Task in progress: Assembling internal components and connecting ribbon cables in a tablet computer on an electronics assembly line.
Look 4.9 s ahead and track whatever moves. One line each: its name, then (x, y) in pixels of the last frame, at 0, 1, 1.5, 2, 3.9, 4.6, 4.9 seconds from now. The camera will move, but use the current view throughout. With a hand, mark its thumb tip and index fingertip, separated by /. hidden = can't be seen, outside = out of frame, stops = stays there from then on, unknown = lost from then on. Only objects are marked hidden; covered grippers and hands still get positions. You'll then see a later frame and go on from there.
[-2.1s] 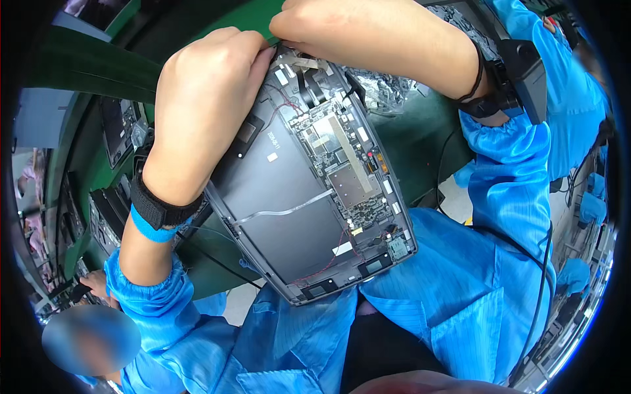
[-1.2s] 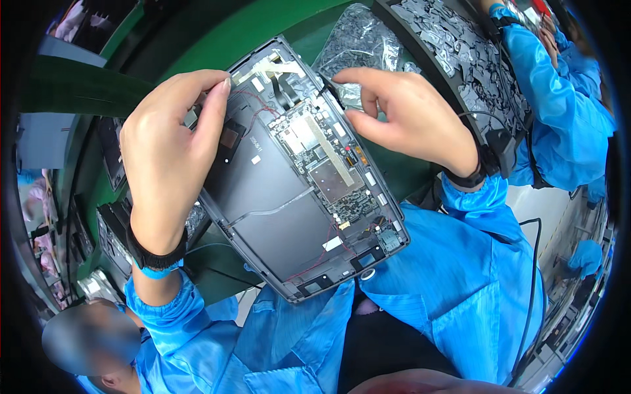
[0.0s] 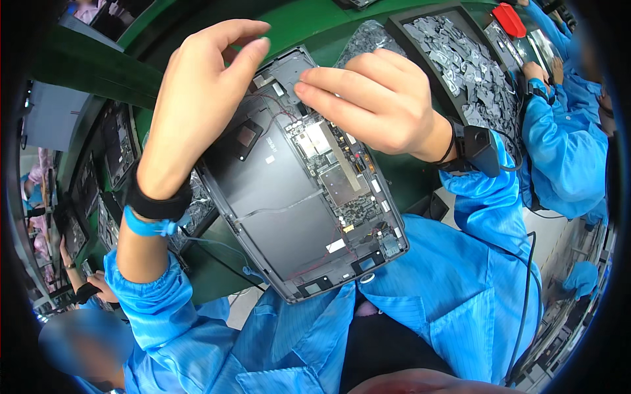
open grey tablet chassis: (304, 182) (304, 182) (283, 165) (229, 17) hidden (158, 99) (158, 99)
open grey tablet chassis: hidden hidden outside outside (255, 147) (295, 183) (295, 183)
small grey cover plate: (294, 75) (286, 79) (283, 43) hidden hidden hidden hidden
small grey cover plate: hidden hidden hidden hidden hidden (275, 89) (283, 113)
left hand: (261, 42)/(259, 26) (222, 107)/(211, 59) (223, 241)/(209, 209) (203, 213)/(180, 176) (178, 159)/(194, 118) (243, 146)/(233, 136) (264, 112)/(257, 79)
right hand: (330, 106)/(317, 90) (342, 106)/(319, 56) (383, 194)/(360, 123) outside (394, 90)/(390, 85) (378, 119)/(380, 114) (372, 86)/(370, 76)

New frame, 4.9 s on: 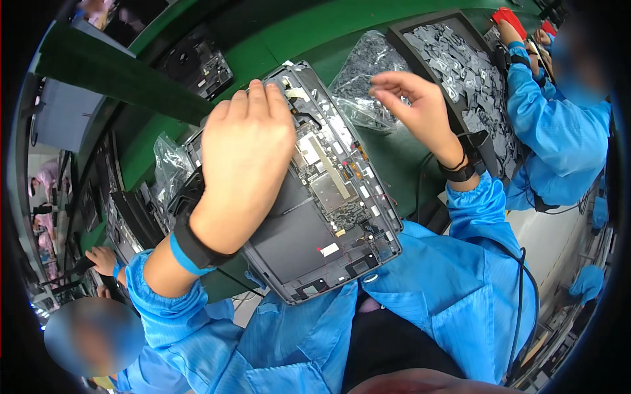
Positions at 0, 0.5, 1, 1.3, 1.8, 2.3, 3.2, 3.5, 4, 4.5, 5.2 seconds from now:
small grey cover plate: (293, 121) (307, 161) (295, 163) (295, 163) (295, 163) (295, 163) (295, 163) (295, 163) (295, 163) (295, 163) (302, 152)
thin dark button strip: hidden hidden hidden hidden hidden (241, 192) (256, 160) (256, 90) (279, 80) (282, 82) hidden
left hand: (274, 120)/(267, 89) (318, 211)/(326, 177) (181, 208)/(179, 202) (212, 174)/(207, 169) (204, 169)/(201, 166) (233, 198)/(226, 192) (241, 171)/(219, 139) (235, 102)/(220, 50) (261, 87)/(260, 80) (271, 89)/(263, 89) (289, 190)/(293, 152)
right hand: (375, 95)/(372, 86) (296, 75)/(301, 71) (295, 71)/(279, 62) (318, 73)/(300, 65) (313, 76)/(294, 71) (312, 74)/(293, 61) (270, 150)/(267, 144) (277, 86)/(279, 75) (301, 77)/(303, 73) (298, 78)/(298, 75) (329, 71)/(326, 62)

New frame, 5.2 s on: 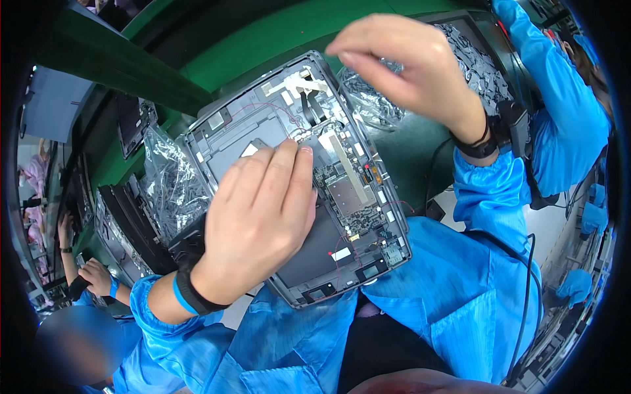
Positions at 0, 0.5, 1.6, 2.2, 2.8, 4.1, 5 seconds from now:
open grey tablet chassis: (304, 182) (304, 182) (304, 182) (304, 182) (290, 181) (291, 21) (291, 21)
small grey cover plate: (308, 150) (319, 111) (303, 77) (307, 76) (293, 66) hidden hidden
small grey cover plate: hidden hidden hidden hidden hidden (308, 82) (320, 146)
left hand: (291, 192)/(299, 151) (282, 137)/(298, 86) (269, 78)/(278, 66) (266, 84)/(283, 66) (236, 253)/(221, 217) (289, 104)/(279, 78) (208, 190)/(203, 181)
right hand: (344, 64)/(342, 53) (345, 130)/(341, 110) (332, 112)/(326, 93) (337, 121)/(331, 97) (375, 206)/(366, 142) (324, 76)/(321, 64) (389, 101)/(386, 94)

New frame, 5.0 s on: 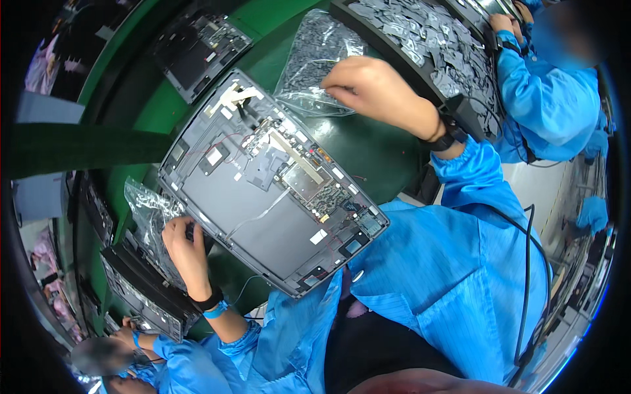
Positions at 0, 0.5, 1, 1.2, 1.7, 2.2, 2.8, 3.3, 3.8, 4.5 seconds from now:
thin dark button strip: hidden hidden (166, 242) (164, 235) (199, 214) (218, 192) (192, 173) (201, 134) (222, 93) (221, 90)
left hand: (197, 225)/(189, 219) (187, 226)/(183, 224) (160, 248)/(172, 229) (159, 248)/(160, 210) (191, 224)/(194, 196) (203, 202)/(201, 182) (174, 188)/(188, 168) (192, 144)/(172, 96) (215, 103)/(212, 97) (209, 105)/(204, 99)
right hand: (337, 90)/(332, 84) (346, 115)/(340, 108) (339, 103)/(338, 98) (305, 68)/(302, 65) (256, 71)/(253, 66) (259, 72)/(251, 64) (250, 68)/(240, 61) (229, 131)/(227, 122) (246, 84)/(241, 79) (245, 79)/(241, 73)

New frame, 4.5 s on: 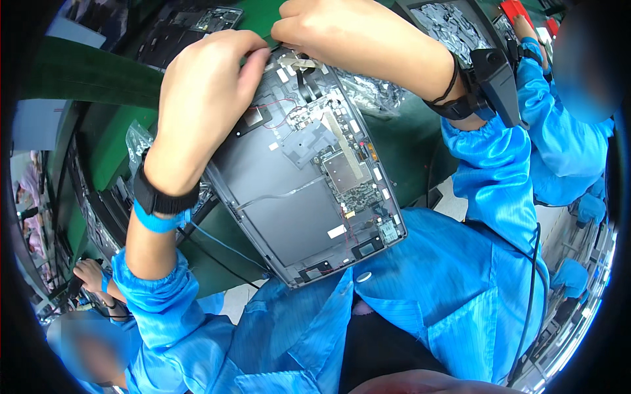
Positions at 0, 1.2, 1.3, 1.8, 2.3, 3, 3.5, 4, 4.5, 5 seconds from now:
small grey cover plate: (308, 143) (308, 65) (302, 65) (294, 63) (289, 67) (280, 79) (278, 107) (283, 115) (286, 109) (292, 101)
left hand: (260, 58)/(255, 50) (253, 76)/(258, 49) (255, 66)/(252, 53) (266, 56)/(249, 62) (266, 60)/(248, 65) (260, 65)/(266, 49) (275, 89)/(278, 70) (272, 89)/(277, 81) (278, 81)/(286, 75) (283, 79)/(286, 66)
right hand: (302, 45)/(300, 38) (351, 98)/(344, 83) (337, 93)/(336, 79) (332, 82)/(336, 75) (330, 85)/(332, 76) (312, 103)/(321, 98) (320, 118)/(314, 109) (310, 49)/(309, 30) (313, 47)/(317, 40) (333, 127)/(316, 113)

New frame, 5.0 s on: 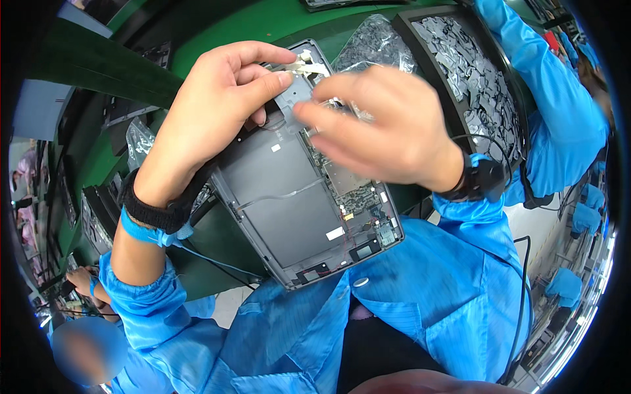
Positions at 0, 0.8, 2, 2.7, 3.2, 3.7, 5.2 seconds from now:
open grey tablet chassis: (306, 172) (306, 172) (290, 165) (195, 16) (174, 32) stops
small grey cover plate: (295, 101) (295, 66) hidden hidden hidden hidden hidden
left hand: (286, 78)/(290, 66) (270, 54)/(268, 49) (253, 227)/(221, 183) (231, 214)/(202, 181) (225, 206)/(194, 178) (209, 215)/(175, 191) (241, 137)/(239, 97)
right hand: (335, 129)/(319, 113) (320, 101)/(321, 91) (381, 175)/(373, 106) (227, 1)/outside outside outside (383, 113)/(384, 108)

